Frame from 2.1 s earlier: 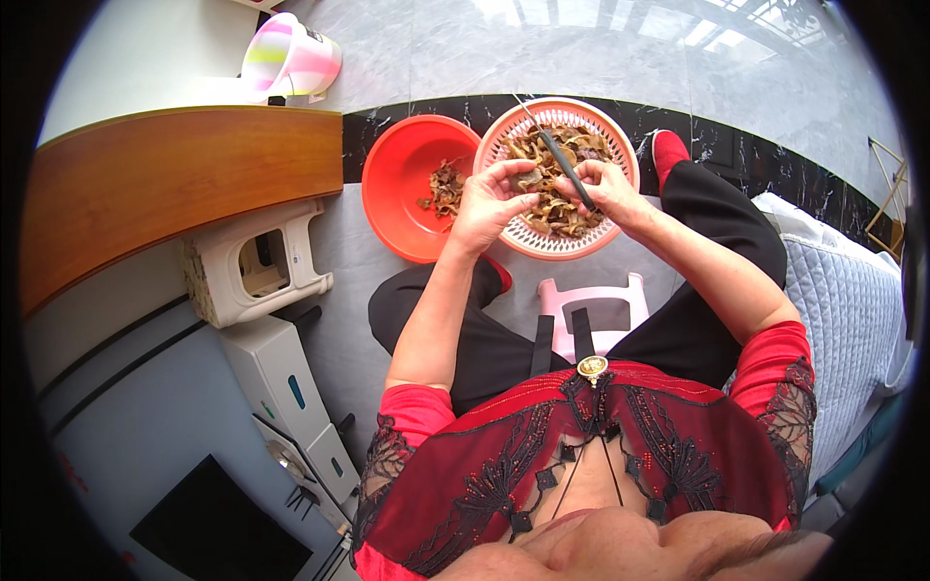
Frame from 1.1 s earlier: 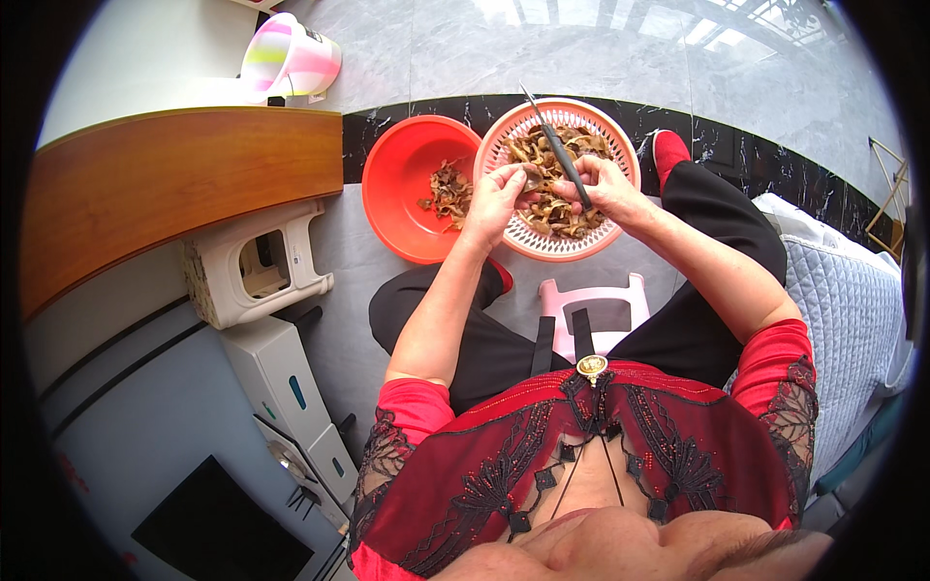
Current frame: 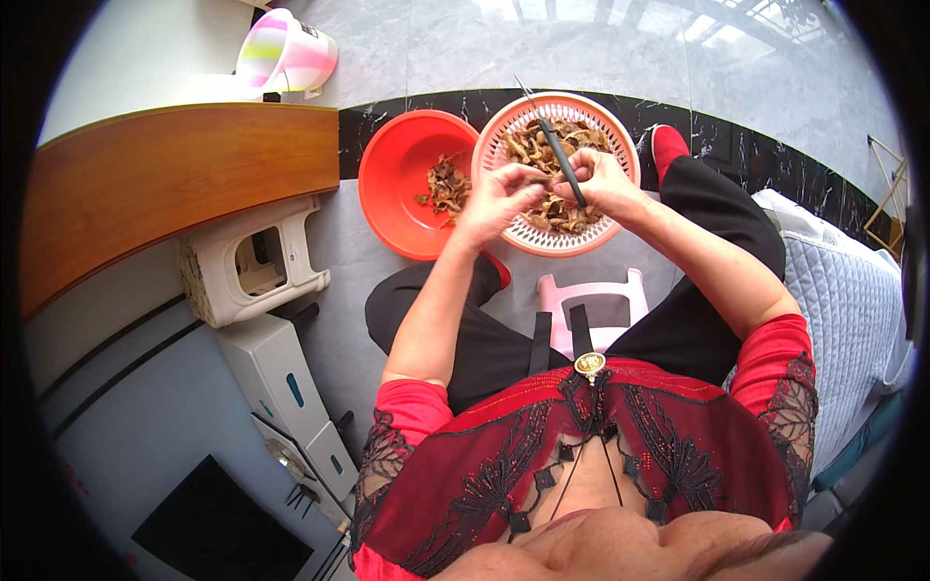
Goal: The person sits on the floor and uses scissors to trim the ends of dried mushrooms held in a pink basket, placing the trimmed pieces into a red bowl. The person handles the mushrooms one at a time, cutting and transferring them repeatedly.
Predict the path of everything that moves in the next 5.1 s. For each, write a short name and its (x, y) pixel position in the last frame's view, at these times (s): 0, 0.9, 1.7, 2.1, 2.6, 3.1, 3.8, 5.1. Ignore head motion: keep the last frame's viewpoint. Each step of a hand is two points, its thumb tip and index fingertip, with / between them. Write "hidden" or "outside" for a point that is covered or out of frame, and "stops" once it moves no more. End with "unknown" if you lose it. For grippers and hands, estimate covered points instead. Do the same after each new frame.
black-handled scissors: (554, 139) (555, 140) (557, 141) (562, 132) (562, 129) (560, 126) (552, 177) (551, 178)
dried mushroom with thick pale stem: hidden hidden hidden (542, 192) (550, 175) (550, 184) (496, 134) (502, 144)
left hand: (535, 187)/(541, 176) (470, 170)/(469, 161) (543, 226)/(531, 217) (544, 205)/(541, 207) (537, 179)/(546, 177) (540, 182)/(554, 180) (497, 158)/(501, 135) (497, 160)/(498, 142)
right hand: (556, 188)/(565, 177) (555, 181)/(568, 176) (558, 181)/(574, 178) (564, 175)/(578, 172) (558, 179)/(573, 171) (557, 174)/(570, 169) (565, 232)/(591, 198) (562, 227)/(592, 200)

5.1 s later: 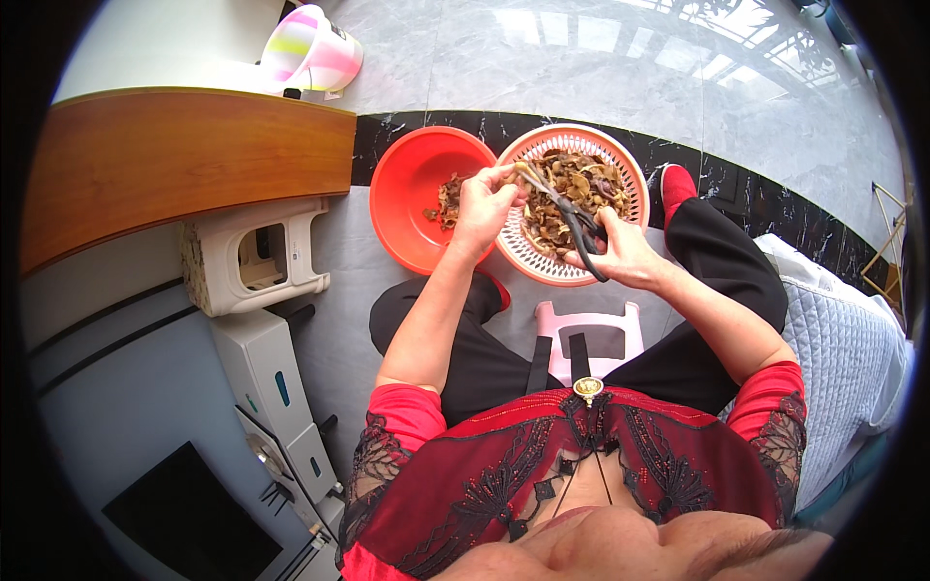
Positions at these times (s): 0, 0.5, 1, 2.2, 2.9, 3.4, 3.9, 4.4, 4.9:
black-handled scissors: (565, 209) (561, 213) (560, 212) (565, 207) (572, 196) (584, 184) (577, 193) stops
left hand: (514, 185)/(517, 168) (509, 179)/(510, 163) (500, 175)/(499, 152) (502, 169)/(516, 159) (502, 168)/(515, 166) (508, 170)/(522, 165) (496, 165)/(520, 159) (500, 170)/(517, 157) (523, 186)/(523, 150)
right hand: (571, 258)/(601, 234) (567, 266)/(600, 244) (567, 261)/(600, 244) (568, 263)/(602, 231) (572, 254)/(604, 226) (577, 231)/(606, 217) (573, 245)/(606, 224) (575, 239)/(608, 215) (572, 236)/(603, 220)

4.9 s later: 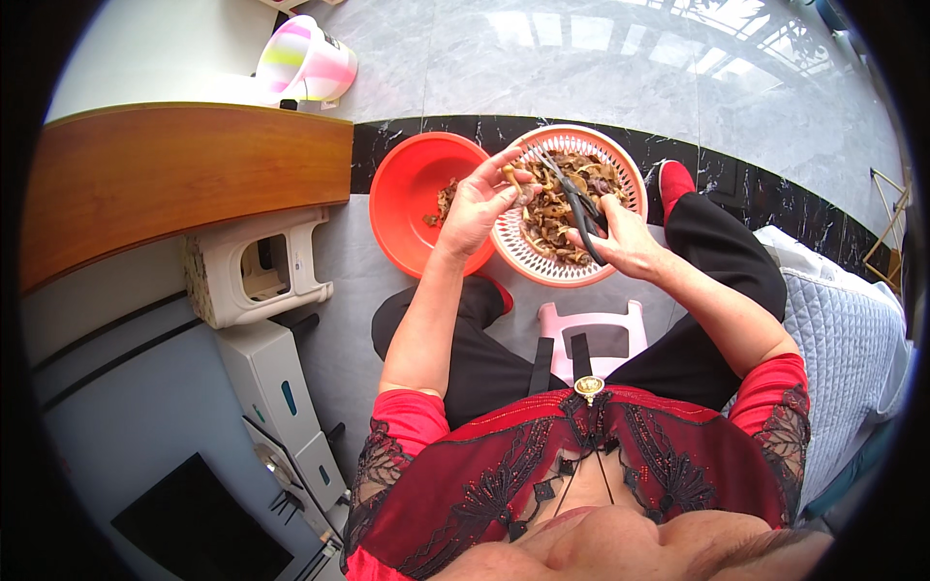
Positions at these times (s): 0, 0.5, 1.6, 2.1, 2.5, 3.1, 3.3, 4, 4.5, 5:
dried mushroom with thick pale stem: (513, 179) (527, 196) (555, 216) (567, 206) (560, 212) (558, 209) (556, 202) (534, 192) (541, 216) (513, 182)
left hand: (519, 188)/(518, 153) (524, 186)/(534, 175) (561, 195)/(559, 216) (565, 204)/(574, 205) (559, 207)/(569, 212) (563, 217)/(570, 204) (565, 209)/(566, 198) (543, 197)/(551, 194) (542, 219)/(548, 207) (509, 185)/(525, 185)
right hand: (570, 236)/(601, 219) (578, 231)/(608, 208) (574, 207)/(574, 216) (567, 219)/(559, 235) (557, 230)/(551, 228) (567, 223)/(571, 212) (569, 222)/(575, 214) (586, 224)/(586, 208) (585, 233)/(587, 209) (594, 229)/(601, 196)

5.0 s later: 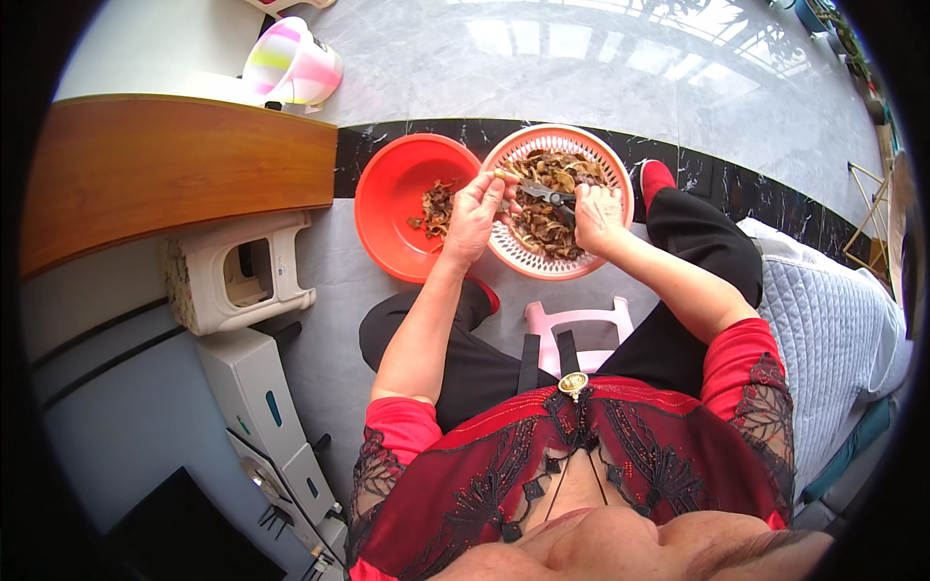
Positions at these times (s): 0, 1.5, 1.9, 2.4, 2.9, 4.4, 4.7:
black-handled scissors: (557, 200) (563, 213) (567, 226) (574, 220) (573, 202) (586, 193) (581, 190)
dried mushroom with thick pale stem: (504, 177) (519, 197) (524, 208) (522, 201) (437, 222) hidden hidden
left hand: (501, 180)/(516, 180) (524, 198)/(531, 206) (535, 211)/(540, 217) (515, 202)/(525, 199) (429, 210)/(435, 206) (507, 196)/(507, 189) (507, 215)/(498, 189)
right hand: (580, 226)/(586, 193) (567, 270)/(597, 245) (567, 267)/(597, 260) (567, 255)/(598, 257) (566, 233)/(591, 241) (565, 219)/(592, 230) (563, 220)/(592, 231)

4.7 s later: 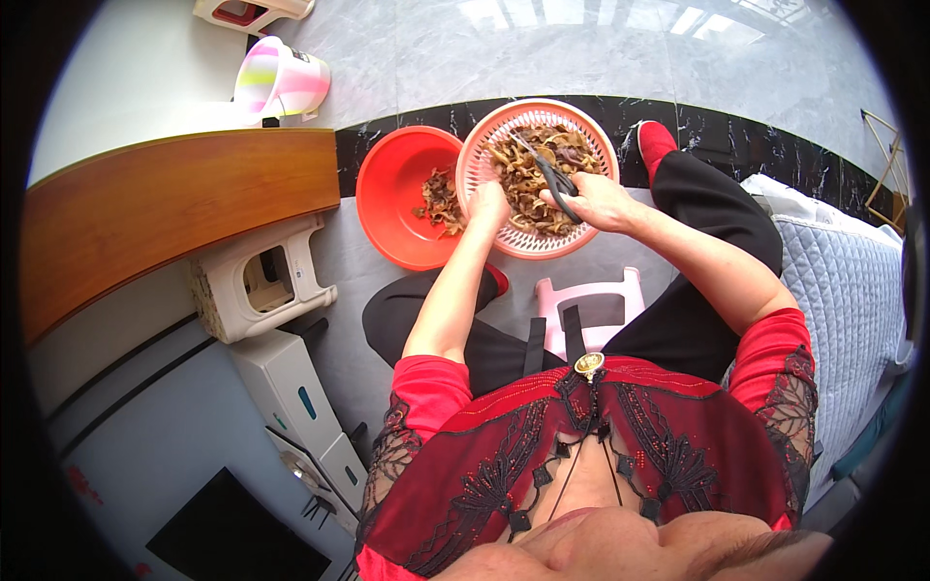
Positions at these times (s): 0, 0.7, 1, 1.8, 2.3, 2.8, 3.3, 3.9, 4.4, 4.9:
black-handled scissors: (545, 167) (545, 166) (548, 165) (546, 154) (542, 153) (526, 190) (525, 192) (528, 198) (547, 196) (546, 185)
small dried mushroom: hidden (504, 190) (508, 182) (509, 185) (509, 187) (471, 162) (471, 161) (473, 160) (492, 165) (492, 171)
left hand: (502, 196)/(490, 171) (512, 191)/(503, 187) (507, 187)/(515, 176) (488, 175)/(503, 176) (508, 194)/(502, 177) (474, 175)/(459, 148) (486, 180)/(468, 149) (484, 178)/(470, 150) (490, 176)/(491, 159) (483, 169)/(491, 166)
right hand: (542, 198)/(580, 204) (542, 198)/(579, 200) (544, 195)/(580, 191) (541, 203)/(552, 192) (540, 203)/(547, 189) (542, 235)/(565, 209) (546, 239)/(573, 219) (546, 240)/(571, 225) (548, 223)/(579, 237) (547, 210)/(569, 226)

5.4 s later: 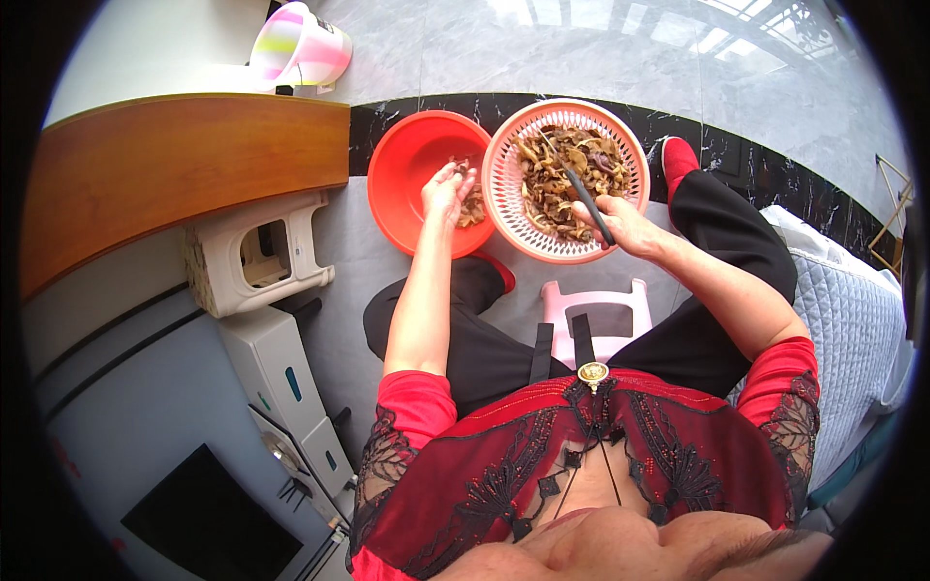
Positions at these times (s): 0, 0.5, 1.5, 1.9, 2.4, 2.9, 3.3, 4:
black-handled scissors: (573, 177) (576, 169) (572, 166) (581, 145) (582, 140) (591, 142) (589, 142) (584, 144)
dried mushroom with slender stem: hidden hidden (529, 202) (540, 193) (561, 209) (563, 186) (558, 182) (547, 179)
left hand: (458, 174)/(455, 164) (451, 175)/(439, 166) (528, 212)/(519, 210) (528, 197)/(544, 199) (540, 212)/(553, 220) (551, 191)/(561, 174) (546, 170)/(568, 178) (540, 167)/(550, 172)
right hand: (574, 206)/(590, 226) (574, 194)/(590, 213) (570, 194)/(586, 210) (578, 182)/(580, 193) (575, 208)/(576, 193) (575, 190)/(572, 188) (572, 185)/(563, 185) (569, 196)/(579, 191)

